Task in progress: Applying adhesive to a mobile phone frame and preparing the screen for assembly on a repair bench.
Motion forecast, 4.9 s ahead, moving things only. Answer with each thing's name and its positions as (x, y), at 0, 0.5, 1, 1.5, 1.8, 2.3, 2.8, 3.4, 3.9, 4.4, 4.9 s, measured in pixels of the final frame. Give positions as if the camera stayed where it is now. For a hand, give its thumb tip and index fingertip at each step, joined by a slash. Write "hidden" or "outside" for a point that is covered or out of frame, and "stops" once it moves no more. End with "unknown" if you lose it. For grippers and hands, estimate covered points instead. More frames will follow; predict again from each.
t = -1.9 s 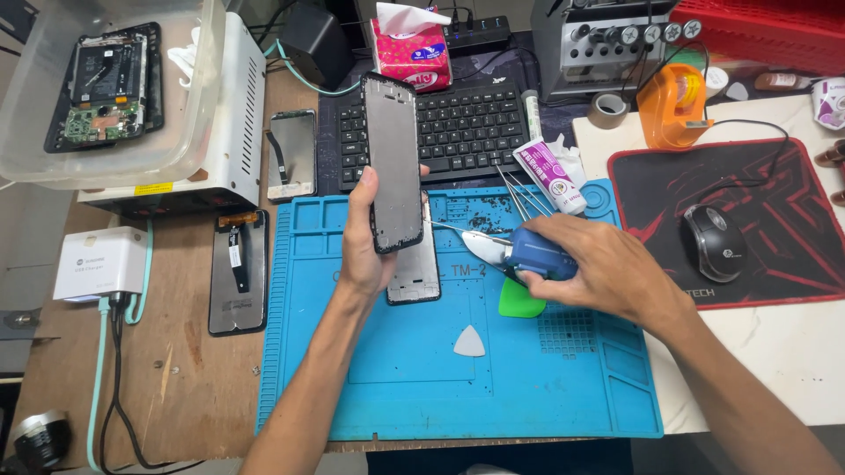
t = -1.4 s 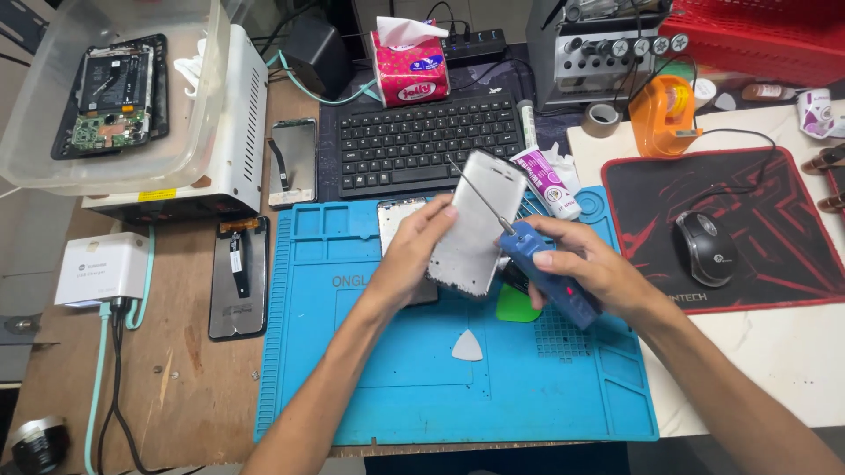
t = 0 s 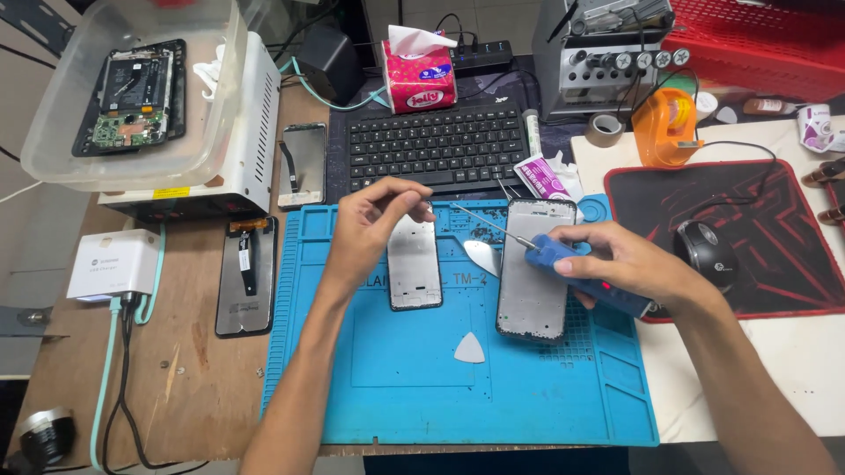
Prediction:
grey phone frame with black rim: (535, 269) (527, 271) (526, 272) (528, 283) (541, 247) (546, 229) (487, 208) (408, 174) (418, 176) (422, 177) (427, 178)
blue rotary tool with thin metal rod: (584, 273) (573, 278) (570, 279) (577, 283) (593, 257) (599, 248) (567, 246) (547, 251) stops
left hand: (418, 194)/(430, 193) (440, 217)/(443, 210) (434, 215)/(441, 215) (437, 218)/(437, 218) (440, 199)/(446, 199) (486, 219)/(477, 237) (451, 195)/(513, 221) (391, 192)/(423, 169) (400, 197)/(423, 166) unknown
right hand: (554, 269)/(538, 269) (538, 275)/(526, 269) (536, 276)/(526, 268) (552, 284)/(529, 280) (576, 239)/(544, 240) (593, 222)/(555, 224) (551, 250)/(531, 219) (527, 272)/(533, 227) (522, 274)/(529, 231) (528, 265)/(533, 220) (528, 268)/(533, 224)

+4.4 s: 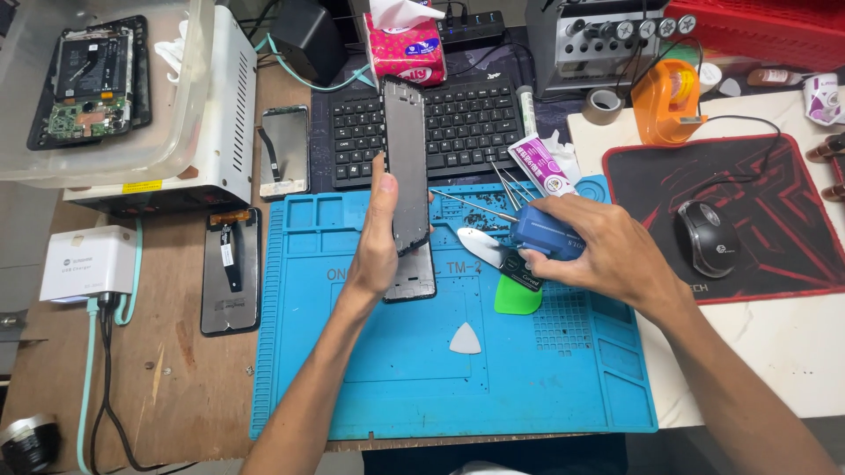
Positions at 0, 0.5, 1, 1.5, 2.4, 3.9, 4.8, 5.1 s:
grey phone frame with black rim: (410, 165) (415, 165) (417, 168) (400, 163) (398, 165) (377, 159) (383, 160) (376, 157)
blue rotary tool with thin metal rod: (547, 235) (546, 237) (544, 238) (538, 248) (537, 249) (536, 251) (536, 257) (538, 259)
right hand: (524, 255)/(528, 207) (524, 257)/(528, 211) (520, 260)/(526, 214) (516, 268)/(521, 223) (516, 269)/(520, 227) (513, 275)/(515, 230) (512, 281)/(514, 239) (514, 285)/(513, 240)

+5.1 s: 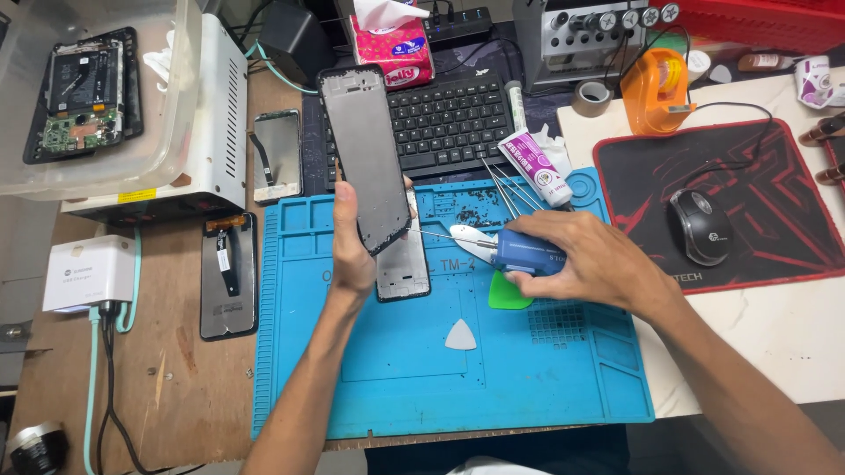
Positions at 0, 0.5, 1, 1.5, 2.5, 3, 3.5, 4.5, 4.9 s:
grey phone frame with black rim: (364, 158) (367, 155) (364, 157) (339, 142) (367, 155) (369, 156) (377, 166) stops
blue rotary tool with thin metal rod: (529, 253) (519, 268) (527, 245) (534, 231) stops
left hand: (348, 200)/(379, 159) (324, 173)/(401, 162) (392, 179)/(358, 135) (386, 178)/(294, 142) (395, 194)/(335, 157) (397, 191)/(344, 157) (399, 202)/(347, 171) stops
right hand: (506, 280)/(505, 235) (499, 301)/(488, 252) (505, 272)/(504, 220) (514, 253)/(517, 204) (509, 257)/(514, 212) stops

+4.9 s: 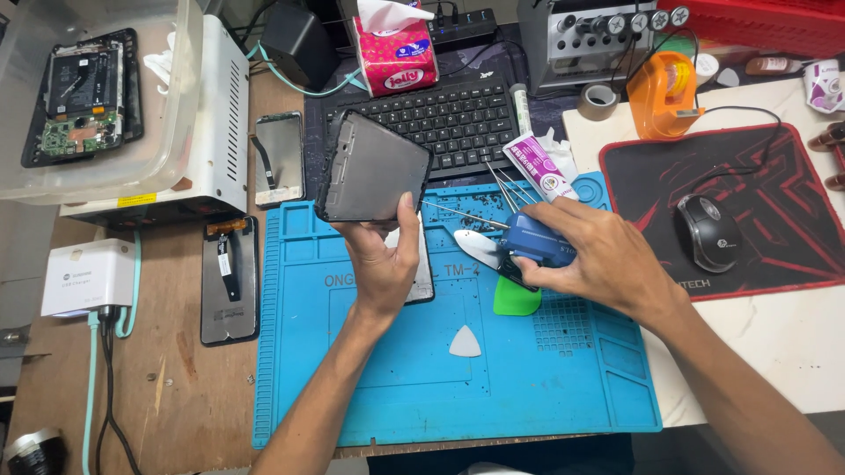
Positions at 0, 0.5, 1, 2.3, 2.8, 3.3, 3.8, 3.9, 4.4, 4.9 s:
grey phone frame with black rim: (375, 170) (373, 168) (371, 169) (334, 154) (336, 154) (339, 156) (344, 158) (345, 158) (346, 159) (335, 154)
left hand: (401, 204)/(350, 175) (401, 201)/(348, 174) (401, 201)/(351, 175) (380, 193)/(284, 184) (390, 188)/(289, 168) (389, 185)/(293, 162) (392, 193)/(303, 170) (393, 192)/(304, 169) (393, 191)/(316, 168) (387, 186)/(285, 167)

